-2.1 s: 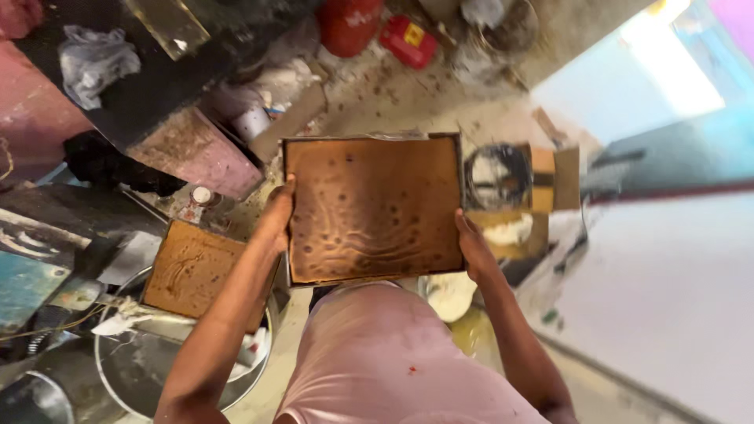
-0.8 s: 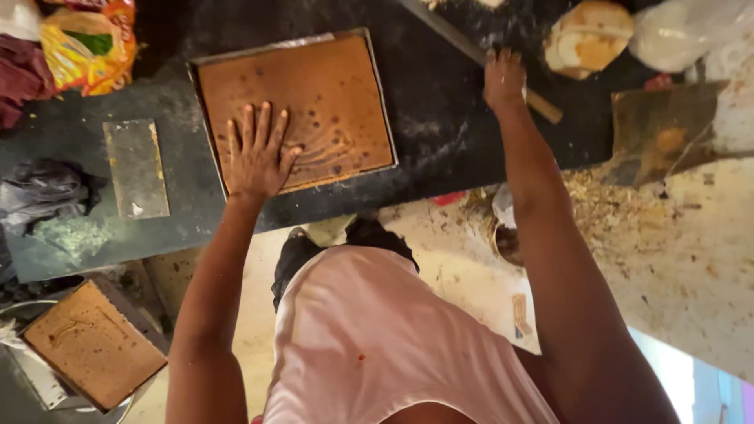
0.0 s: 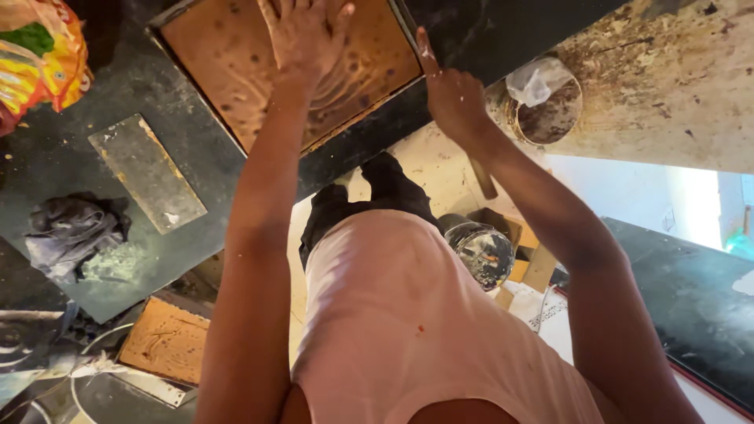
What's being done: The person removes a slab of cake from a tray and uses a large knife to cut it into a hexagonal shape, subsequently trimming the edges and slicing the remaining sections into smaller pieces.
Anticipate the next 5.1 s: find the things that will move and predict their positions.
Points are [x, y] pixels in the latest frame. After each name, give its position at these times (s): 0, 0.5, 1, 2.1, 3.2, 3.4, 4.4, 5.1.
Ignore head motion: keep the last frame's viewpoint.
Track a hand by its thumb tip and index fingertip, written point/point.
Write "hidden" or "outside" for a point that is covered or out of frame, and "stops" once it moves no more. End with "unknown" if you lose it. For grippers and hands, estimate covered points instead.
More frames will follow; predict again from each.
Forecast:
rectangular metal baking tray: [290, 57] [286, 65] [289, 59] [248, 104] [256, 87] [260, 89] [257, 89] [260, 71]
brown cake slab: [290, 57] [286, 65] [289, 59] [245, 104] [256, 87] [260, 89] [257, 89] [260, 71]
long knife with wooden handle: [434, 77] [428, 73] [520, 103] [376, 88] [380, 121] [398, 148] [451, 217] outside
left hand: [348, 10]/outside [352, 19]/outside [353, 15]/outside [271, 200]/[292, 153] [311, 42]/[292, 8] [313, 42]/[295, 11] [314, 43]/[297, 6] [235, 119]/[189, 117]
right hand: [441, 86]/[425, 29] [433, 73]/[411, 17] [507, 117]/[479, 90] [387, 103]/[363, 49] [378, 120]/[369, 76] [407, 162]/[390, 117] [443, 222]/[401, 164] outside

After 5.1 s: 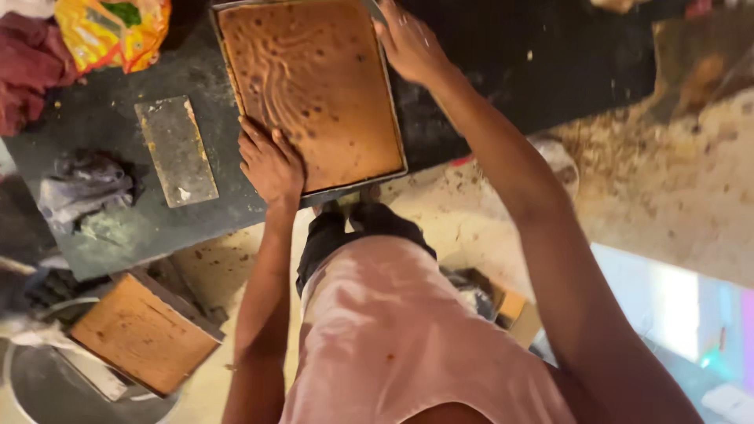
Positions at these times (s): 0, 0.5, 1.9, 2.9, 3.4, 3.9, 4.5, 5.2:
rectangular metal baking tray: [311, 94] [309, 109] [319, 92] [288, 113] [281, 103] [280, 100] [288, 98] [285, 103]
brown cake slab: [311, 94] [312, 116] [324, 99] [296, 110] [294, 105] [296, 106] [303, 103] [295, 96]
long knife with wooden handle: [383, 21] [434, 73] [507, 167] [410, 116] [388, 92] [379, 86] [468, 166] outside
left hand: [278, 129]/[239, 117] [264, 79]/[257, 46] [376, 42]/[367, 11] [294, 212]/[319, 158] [311, 52]/[286, 27] [312, 53]/[289, 22] [323, 44]/[298, 19] [241, 122]/[206, 125]
right hand: [378, 22]/outside [434, 91]/[435, 53] [513, 175]/[476, 137] [416, 136]/[403, 85] [396, 105]/[373, 47] [389, 104]/[367, 49] [467, 163]/[427, 123] [377, 85]/[384, 38]

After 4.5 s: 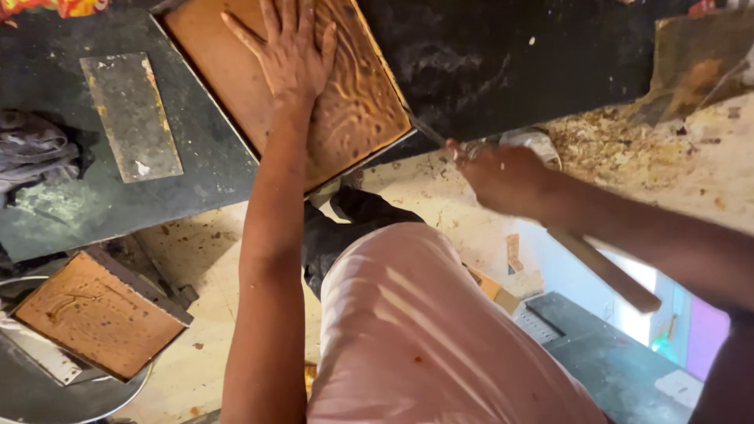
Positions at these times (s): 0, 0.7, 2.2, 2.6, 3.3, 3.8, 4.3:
rectangular metal baking tray: [285, 80] [278, 85] outside outside [68, 261] outside hidden
brown cake slab: [285, 80] [277, 74] hidden [349, 70] stops
long knife with wooden handle: [483, 171] [559, 134] stops
left hand: [330, 23]/outside [228, 103]/[183, 103] [309, 30]/[294, 14] outside [51, 389]/[43, 348] outside outside
right hand: [483, 168]/[444, 123] [386, 75]/[397, 24] [486, 19]/[477, 22] outside [195, 247]/[176, 172] [3, 415]/outside outside

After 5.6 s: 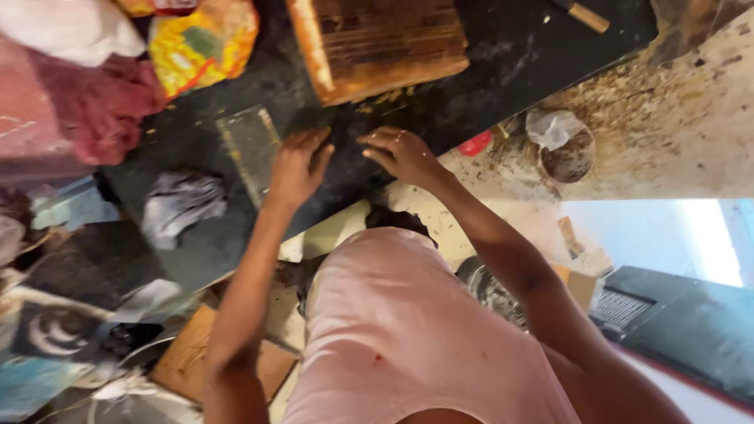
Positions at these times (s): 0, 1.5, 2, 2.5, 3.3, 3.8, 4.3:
printed paper liner sheet: [401, 33] [417, 14] [437, 15] [457, 16] [467, 27] outside outside
torn strip of paper liner: hidden [327, 8] outside outside [380, 45] [376, 70] [354, 63]
left hand: [329, 147]/[325, 125] outside unknown
right hand: [364, 154]/[360, 139] outside unknown

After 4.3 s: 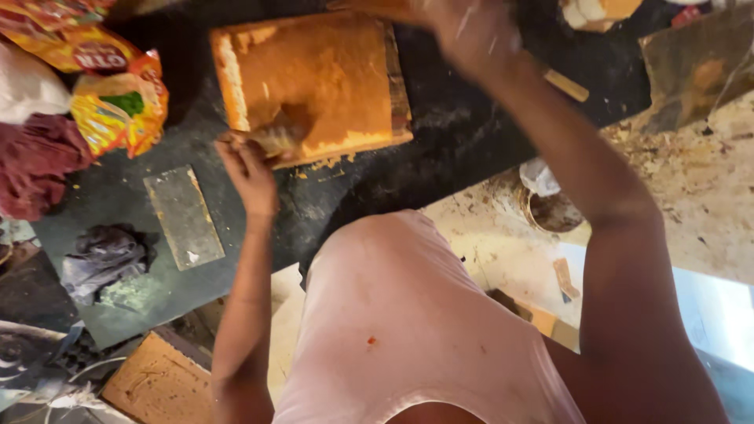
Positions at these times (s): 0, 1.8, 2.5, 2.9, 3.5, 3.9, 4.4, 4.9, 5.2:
brown cake slab: [312, 88] [312, 88] [312, 88] [312, 88] [312, 88] [312, 88] [318, 107] [317, 115] [309, 94]
printed paper liner sheet: [389, 9] [393, 28] [486, 179] [614, 221] hidden hidden hidden hidden hidden
torn strip of paper liner: [273, 137] [292, 121] hidden hidden hidden hidden hidden hidden hidden
left hand: [246, 142]/[244, 135] [272, 126]/[277, 123] [480, 215]/[480, 207] [507, 220]/[518, 190] [340, 153]/[321, 123] [328, 144]/[309, 113] [250, 96]/[230, 90] [254, 85]/[237, 81] [199, 120]/[199, 90]
right hand: [431, 11]/outside [380, 76]/[391, 60] [467, 219]/[489, 191] [616, 229]/[657, 225] [401, 75]/[404, 74] [421, 78]/[420, 85] [520, 146]/[522, 137] [370, 79]/[370, 70] [422, 78]/[406, 48]

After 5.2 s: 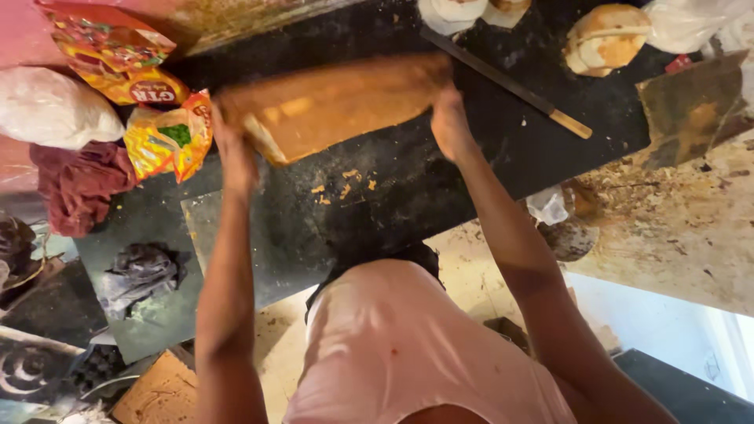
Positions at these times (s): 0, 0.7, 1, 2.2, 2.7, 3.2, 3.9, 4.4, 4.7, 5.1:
brown cake slab: [332, 104] [328, 159] stops
long knife with wooden handle: [507, 82] [507, 82] [534, 99] [415, 173] [382, 166] [389, 178] [342, 198] [333, 203] [328, 201] [323, 200]
left hand: [231, 126]/[230, 99] [288, 179]/[255, 161] [337, 187]/[323, 155] [301, 167]/[274, 139] [324, 184]/[302, 154] [321, 184]/[296, 154] [303, 187]/[287, 159] [292, 181]/[277, 164] [290, 177]/[274, 160] [289, 177]/[271, 153]
right hand: [442, 89]/[427, 62] [439, 134]/[447, 120] [508, 130]/[519, 95] [419, 215]/[422, 196] [399, 231]/[409, 222] [412, 239]/[424, 223] [354, 243]/[344, 206] [350, 250]/[332, 216] [346, 251]/[330, 212] [343, 252]/[328, 217]

